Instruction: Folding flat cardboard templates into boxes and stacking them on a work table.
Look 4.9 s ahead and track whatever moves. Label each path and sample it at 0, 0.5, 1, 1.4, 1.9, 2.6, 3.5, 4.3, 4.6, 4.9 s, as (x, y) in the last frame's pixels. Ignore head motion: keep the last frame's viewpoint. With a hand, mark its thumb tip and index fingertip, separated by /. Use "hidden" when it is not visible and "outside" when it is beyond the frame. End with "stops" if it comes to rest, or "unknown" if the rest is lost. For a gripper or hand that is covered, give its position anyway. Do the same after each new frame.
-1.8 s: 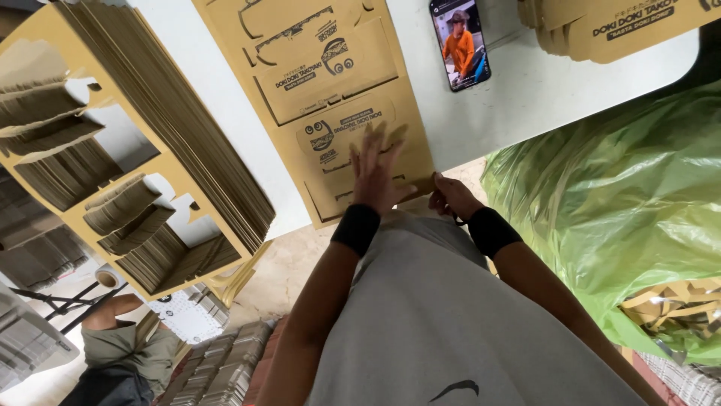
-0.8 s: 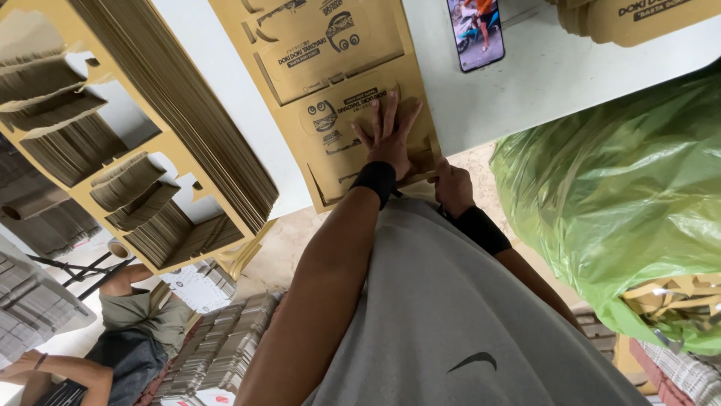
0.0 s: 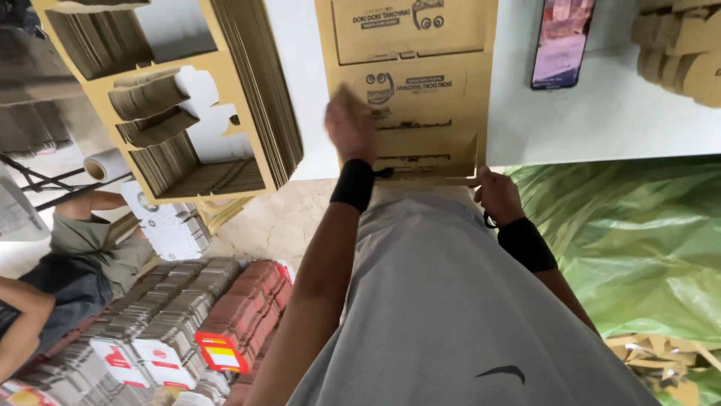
printed brown die-cut cardboard sheets: (408, 62) (408, 58) (418, 57) (419, 55) (423, 57) (418, 65) (411, 63) (414, 60) (413, 63) (414, 67)
left hand: (365, 108)/(342, 85) (355, 110)/(328, 95) (354, 99)/(340, 99) (356, 102)/(341, 90) (361, 89)/(353, 93) (366, 104)/(357, 97) (360, 90)/(340, 79) (355, 131)/(349, 110) (359, 121)/(350, 106) (358, 123)/(351, 120)
right hand: (482, 166)/(472, 186) (471, 167)/(466, 189) (488, 164)/(479, 187) (493, 161)/(485, 183) (501, 161)/(494, 182) (485, 136)/(491, 137) (376, 103)/(380, 116) (370, 97)/(377, 113) (372, 123)/(376, 136) (363, 125)/(381, 137)

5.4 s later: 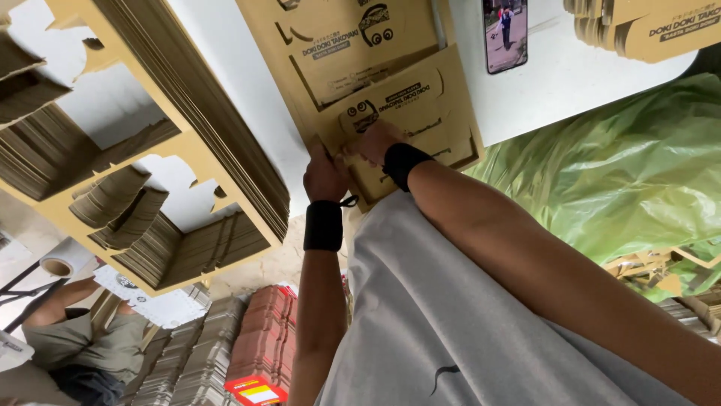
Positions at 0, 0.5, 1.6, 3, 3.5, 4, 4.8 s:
left hand: (339, 156)/(331, 157) (352, 158)/(340, 158) (353, 154)/(328, 147) (361, 158)/(346, 158) (354, 156)/(326, 141) (332, 137)/(315, 128) (322, 96)/(331, 98)
right hand: (348, 149)/(363, 158) (358, 159)/(372, 161) (350, 142)/(361, 152) (387, 166)/(395, 169) (366, 174)/(379, 180) (375, 148)/(390, 158) (351, 128)/(375, 138)

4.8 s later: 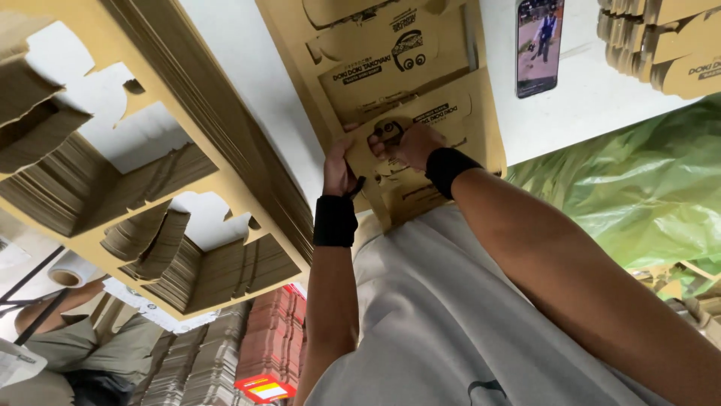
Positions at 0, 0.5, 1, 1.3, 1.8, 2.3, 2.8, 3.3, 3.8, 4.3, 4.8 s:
printed brown die-cut cardboard sheets: (406, 96) (407, 96) (409, 94) (409, 100) (408, 108) (406, 105) (406, 118) (396, 134) (398, 135) (394, 132) (392, 129)
left hand: (360, 126)/(365, 124) (372, 125)/(381, 130) (362, 129)/(366, 115) (374, 141)/(349, 134) (390, 194)/(353, 178) (375, 191)/(351, 177) (383, 188)/(342, 185) (446, 149)/(375, 131) (446, 144)/(374, 133) (432, 150)/(368, 132) (436, 152)/(369, 130)
right hand: (382, 152)/(407, 163) (402, 174)/(416, 168) (389, 154)/(402, 166) (380, 152)/(408, 167) (412, 135)/(416, 145) (475, 110)/(494, 97) (482, 118)/(487, 110) (457, 138)/(468, 139) (438, 134)/(454, 141) (437, 141)/(448, 135) (440, 145)/(456, 137)

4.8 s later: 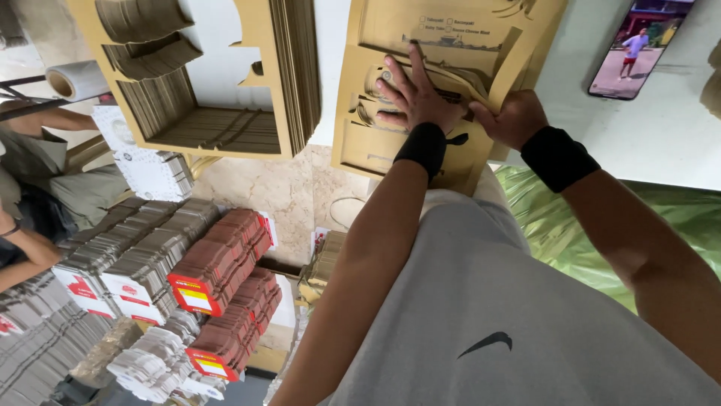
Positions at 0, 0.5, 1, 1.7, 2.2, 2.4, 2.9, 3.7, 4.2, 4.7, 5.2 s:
left hand: (464, 111)/(409, 47) (455, 114)/(406, 51) (468, 102)/(406, 52) (479, 100)/(407, 52) (465, 144)/(433, 72) (465, 164)/(449, 81) (461, 161)/(454, 86) (464, 167)/(453, 85) (459, 157)/(453, 86) (469, 160)/(458, 84) (480, 130)/(437, 60)
right hand: (472, 107)/(492, 109) (464, 111)/(498, 129) (469, 96)/(495, 122) (483, 96)/(501, 118) (481, 135)/(510, 96) (479, 150)/(504, 119) (478, 156)/(484, 143) (473, 155)/(478, 165) (468, 153)/(489, 135) (495, 134)/(471, 160) (490, 143)/(467, 155)

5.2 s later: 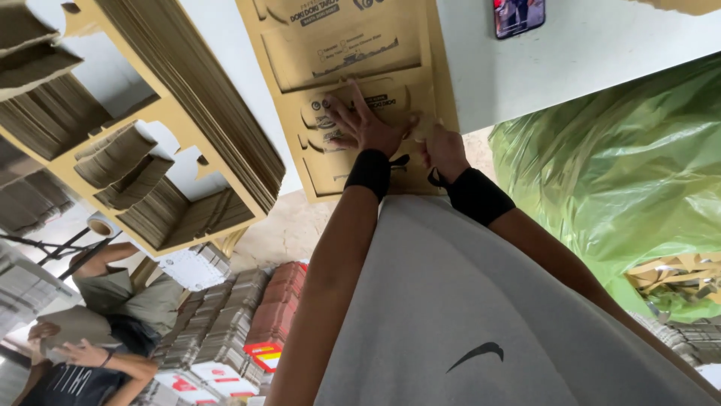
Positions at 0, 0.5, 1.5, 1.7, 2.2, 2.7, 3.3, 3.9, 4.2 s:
right hand: (436, 123)/(420, 142) (433, 120)/(426, 140) (427, 136)/(423, 135) (430, 118)/(431, 135) (435, 123)/(428, 143) (439, 131)/(445, 135) (433, 124)/(435, 120) (428, 131)/(438, 112) (412, 136)/(415, 116)

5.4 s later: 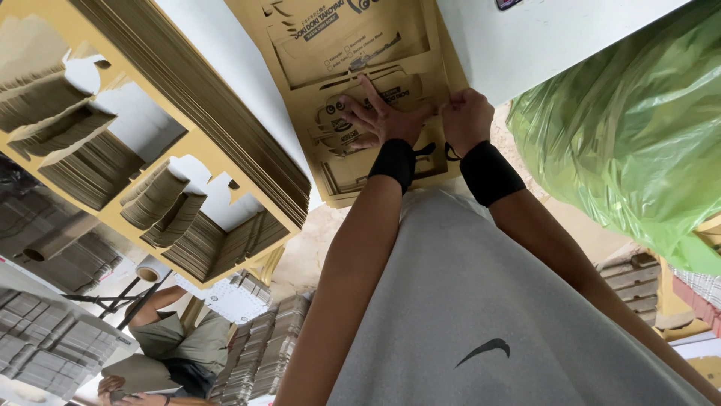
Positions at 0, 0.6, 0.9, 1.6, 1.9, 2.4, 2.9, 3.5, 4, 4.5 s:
left hand: (436, 105)/(357, 78) (435, 106)/(356, 79) (437, 105)/(358, 79) (428, 101)/(350, 95) (419, 95)/(351, 93) (418, 96)/(345, 98) (426, 100)/(349, 94) (440, 110)/(357, 85) (434, 109)/(356, 84) (426, 112)/(359, 83)
right hand: (449, 107)/(448, 104) (454, 106)/(449, 102) (461, 107)/(451, 100) (447, 101)/(448, 94) (439, 96)/(451, 85) (432, 97)/(444, 100) (449, 112)/(445, 82) (446, 112)/(450, 99) (454, 107)/(449, 99) (450, 116)/(453, 123)

